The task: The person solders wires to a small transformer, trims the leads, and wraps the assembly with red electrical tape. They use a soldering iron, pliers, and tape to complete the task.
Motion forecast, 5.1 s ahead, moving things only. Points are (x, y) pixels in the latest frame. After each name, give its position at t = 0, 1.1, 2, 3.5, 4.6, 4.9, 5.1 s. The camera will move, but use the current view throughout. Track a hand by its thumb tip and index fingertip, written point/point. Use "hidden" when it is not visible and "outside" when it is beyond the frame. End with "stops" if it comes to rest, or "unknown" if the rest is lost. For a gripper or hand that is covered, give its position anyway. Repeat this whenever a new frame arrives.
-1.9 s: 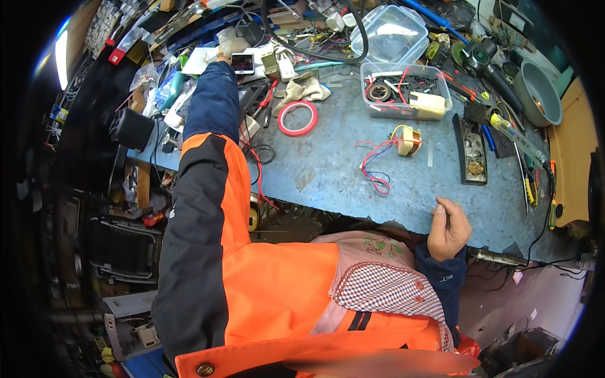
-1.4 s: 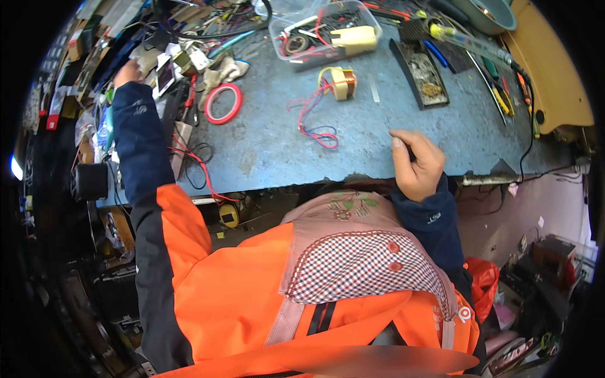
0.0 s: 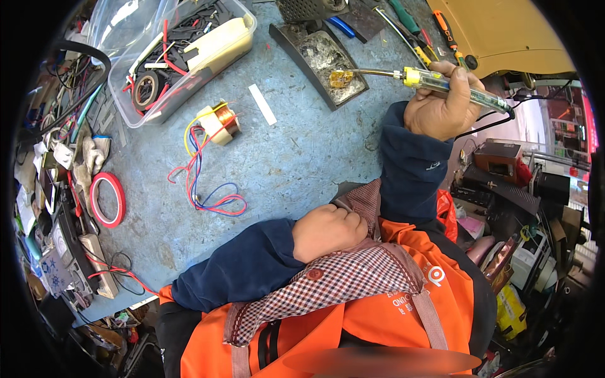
soldering iron with clear and yellow handle: (430, 81) (428, 83) (411, 83) (408, 76) (404, 66) (409, 69) (428, 74)
right hand: (463, 73)/(460, 70) (450, 70)/(457, 74) (427, 62)/(433, 62) (417, 52)/(420, 53) (410, 42)/(413, 41) (422, 45)/(425, 46) (448, 56)/(443, 57)

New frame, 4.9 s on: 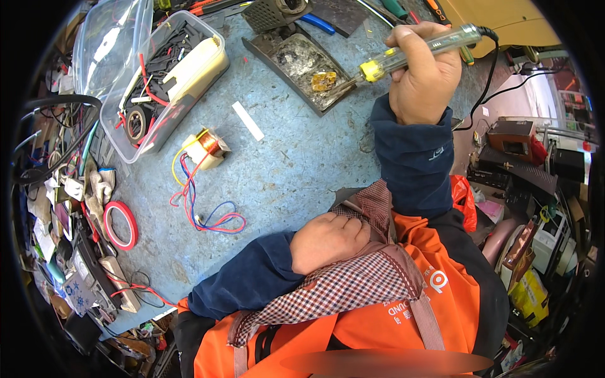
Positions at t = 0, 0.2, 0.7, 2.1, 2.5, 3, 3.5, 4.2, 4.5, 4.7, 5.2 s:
soldering iron with clear and yellow handle: (392, 60) (414, 61) (362, 74) (311, 84) (310, 84) (312, 85) (314, 84) (312, 84) (317, 83) (314, 84) (312, 85)
left hand: (354, 239)/(360, 227) (353, 241)/(361, 227) (226, 169)/(226, 162) (203, 162)/(204, 151) (203, 162)/(204, 151) unknown
right hand: (406, 31)/(410, 31) (437, 38)/(433, 40) (400, 63)/(392, 59) (342, 66)/(328, 65) (341, 65)/(327, 64) (340, 65)/(327, 61) (343, 66)/(331, 64) (339, 67)/(327, 63) (345, 67)/(333, 62) (344, 68)/(330, 63) (339, 68)/(326, 64)

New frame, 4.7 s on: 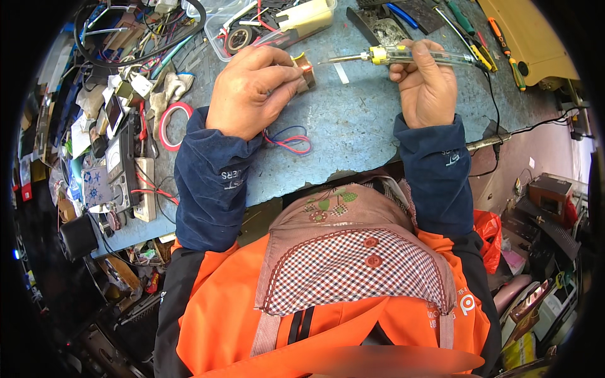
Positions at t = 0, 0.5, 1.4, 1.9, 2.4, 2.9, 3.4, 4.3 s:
soldering iron with clear and yellow handle: (399, 55) (398, 55) (397, 55) (414, 76) (386, 113) (382, 106) (393, 101) (378, 92)
right hand: (424, 47)/(414, 43) (420, 46)/(410, 43) (420, 46)/(414, 42) (415, 85)/(431, 66) (363, 119)/(401, 111) (359, 113)/(399, 105) (372, 107)/(405, 100) (359, 100)/(391, 89)

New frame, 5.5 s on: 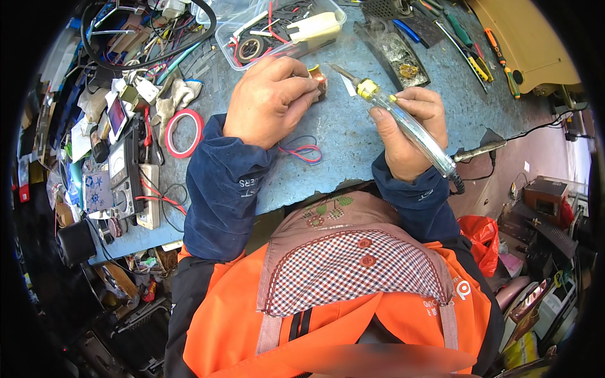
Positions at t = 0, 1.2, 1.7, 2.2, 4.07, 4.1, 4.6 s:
soldering iron with clear and yellow handle: (388, 105) (387, 105) (461, 96) (453, 11) (541, 109) stops
blue-handled cutting pliers: (406, 29) (406, 29) (406, 29) (406, 29) (387, 34) (387, 38) (356, 116)
left hand: (312, 95)/(316, 85) (313, 95)/(318, 85) (312, 94)/(313, 85) (269, 60)/(268, 49) (310, 92)/(315, 77) (311, 92)/(315, 77) (315, 92)/(320, 79)
right hand: (369, 113)/(400, 102) (368, 112)/(398, 102) (445, 86)/(461, 85) (411, 1)/outside (394, 29)/(385, 35) (398, 35)/(385, 42) (369, 105)/(343, 98)

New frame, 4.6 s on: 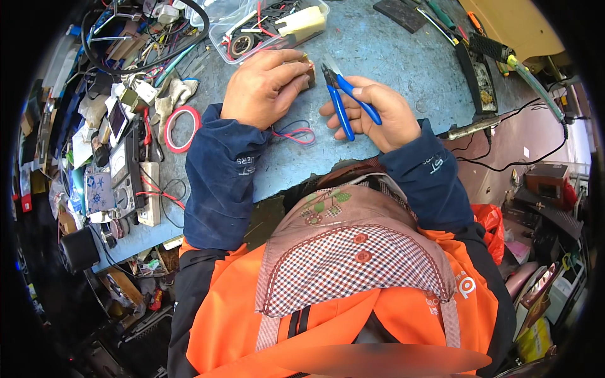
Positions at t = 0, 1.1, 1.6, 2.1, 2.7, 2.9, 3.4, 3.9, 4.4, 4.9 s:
blue-handled cutting pliers: (344, 96) (346, 92) (354, 75) (369, 61) stops
left hand: (304, 79)/(308, 66) (300, 78)/(308, 65) (297, 72)/(297, 57) (283, 79)/(278, 75) (291, 84)/(285, 79) (267, 60)/(263, 57) (211, 43)/(210, 45) (216, 46)/(212, 46) (265, 40)/(268, 30) (239, 31)/(243, 22)
right hand: (357, 86)/(332, 84) (355, 86)/(332, 82) (352, 76)/(343, 65) (342, 74)/(341, 66) (324, 64)/(321, 70) (338, 58)/(331, 58) (306, 4)/(299, 2) (284, 11)/(276, 11) (289, 24)/(280, 20) (286, 14)/(279, 12)

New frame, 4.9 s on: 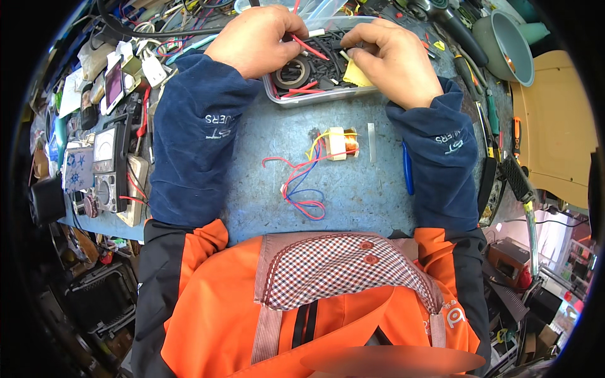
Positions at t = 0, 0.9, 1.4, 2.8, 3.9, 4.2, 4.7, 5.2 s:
small black heat-shrink sleeve: hidden (326, 73) (373, 24) (359, 129) (354, 127) (353, 125) (353, 123) hidden
left hand: (290, 44)/(298, 33) (301, 57)/(309, 47) (322, 67)/(325, 57) (335, 132)/(342, 125) (332, 128)/(349, 126) (332, 130)/(347, 127) (332, 125)/(349, 115) (333, 128)/(349, 118)
right hand: (354, 54)/(346, 45) (335, 78)/(330, 69) (374, 29)/(376, 30) (366, 129)/(363, 119) (356, 130)/(357, 116) (355, 133)/(355, 116) (356, 127)/(356, 114) (366, 121)/(359, 109)

